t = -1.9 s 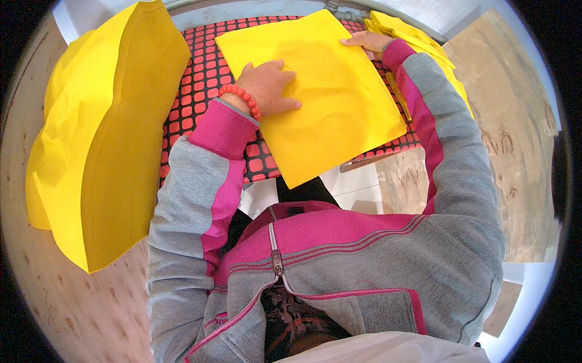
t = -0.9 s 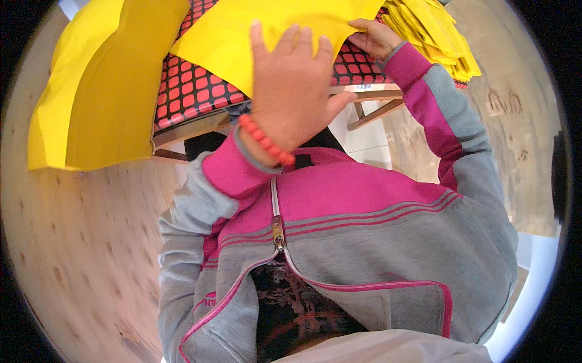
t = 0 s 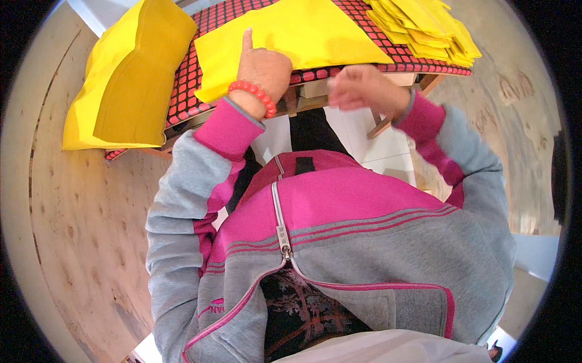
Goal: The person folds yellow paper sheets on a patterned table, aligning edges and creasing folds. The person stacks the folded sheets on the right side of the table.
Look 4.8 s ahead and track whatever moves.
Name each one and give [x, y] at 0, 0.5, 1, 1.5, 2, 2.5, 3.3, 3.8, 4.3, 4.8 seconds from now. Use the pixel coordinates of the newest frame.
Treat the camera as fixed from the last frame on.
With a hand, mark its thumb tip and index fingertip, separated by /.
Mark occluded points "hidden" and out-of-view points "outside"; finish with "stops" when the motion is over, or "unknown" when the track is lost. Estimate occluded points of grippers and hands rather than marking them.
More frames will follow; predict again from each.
yellow paper sheet: [286, 38] [279, 43] [274, 46] [274, 41] [278, 47] [277, 49] [272, 52] [272, 49] [276, 49] [277, 46]
left hand: [275, 66]/[271, 73] [257, 88]/[261, 78] [204, 90]/[211, 81] [197, 75]/[200, 70] [196, 76]/[193, 71] [194, 80]/[188, 65] [195, 80]/[188, 68] [321, 93]/[313, 52] [308, 101]/[305, 56] [297, 95]/[299, 63]
right hand: [334, 87]/[330, 86] [332, 74]/[327, 63] [354, 51]/[351, 42] [349, 26]/[346, 26] [346, 29]/[352, 20] [350, 34]/[354, 21] [352, 35]/[352, 21] [353, 34]/[352, 21] [358, 37]/[359, 22] [279, 84]/[283, 52]

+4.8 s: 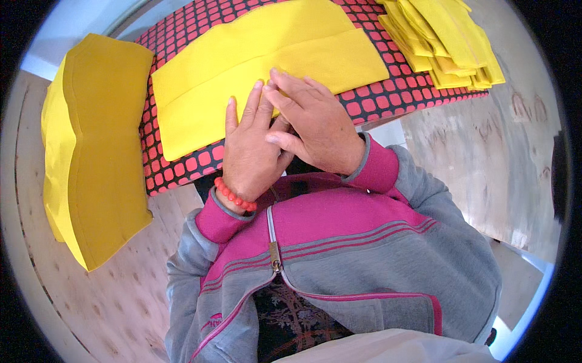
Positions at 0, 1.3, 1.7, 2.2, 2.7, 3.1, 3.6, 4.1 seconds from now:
yellow paper sheet: [264, 68] [264, 68] [264, 68] [257, 59] [303, 61] [282, 87] [265, 106] [268, 79]
left hand: [292, 142]/[293, 100] [236, 162]/[197, 124] [227, 150]/[195, 117] [262, 105]/[270, 77] [220, 76]/[204, 51] [249, 135]/[271, 132] [217, 172]/[228, 139] [188, 90]/[199, 73]
right hand: [270, 139]/[271, 91] [334, 112]/[338, 71] [337, 102]/[359, 61] [331, 89]/[322, 57] [367, 135]/[359, 123] [276, 185]/[277, 180] [340, 115]/[334, 78] [288, 132]/[282, 120]

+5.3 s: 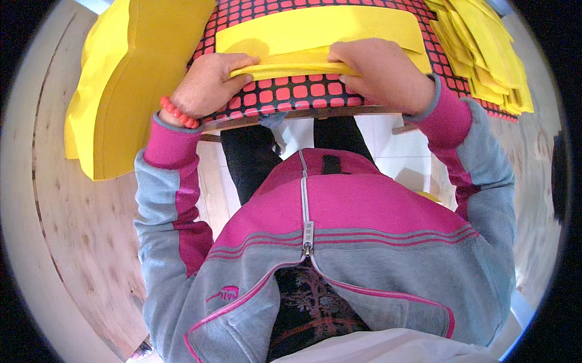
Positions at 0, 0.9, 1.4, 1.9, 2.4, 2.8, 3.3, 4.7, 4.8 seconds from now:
left hand: [246, 77]/[256, 60] [224, 59]/[225, 47] [221, 53]/[217, 50] [225, 53]/[202, 36] [356, 88]/[355, 36] [351, 84]/[349, 36] [349, 73]/[345, 30] [350, 78]/[354, 38] [351, 77]/[354, 37]
right hand: [344, 73]/[340, 60] [420, 45]/[413, 37] [415, 35]/[417, 33] [414, 34]/[417, 25] [413, 35]/[415, 25] [413, 37]/[417, 25] [359, 57]/[366, 35] [381, 59]/[398, 48] [392, 66]/[410, 60]

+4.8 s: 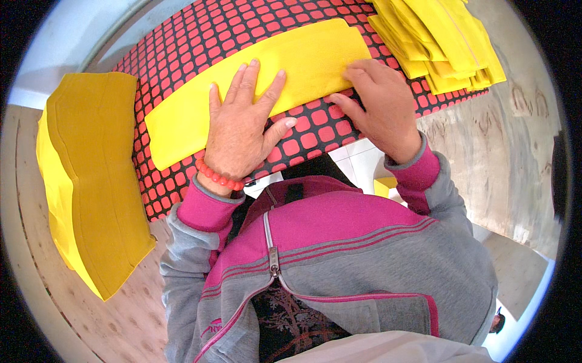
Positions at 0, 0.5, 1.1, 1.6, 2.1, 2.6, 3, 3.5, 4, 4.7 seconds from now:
left hand: [290, 122]/[282, 74] [294, 124]/[283, 77] [294, 119]/[285, 75] [255, 146]/[222, 121] [210, 150]/[180, 142] [219, 157]/[183, 131] [281, 59]/[248, 35] [200, 113]/[169, 94] [200, 105]/[170, 87] [319, 51]/[286, 22]
right hand: [332, 97]/[352, 82] [321, 128]/[324, 94] [314, 49]/[304, 28] [300, 72]/[288, 41] [294, 76]/[287, 40] [291, 74]/[286, 40] [292, 68]/[284, 41] [319, 45]/[310, 24] [202, 104]/[192, 83] [314, 31]/[309, 13]

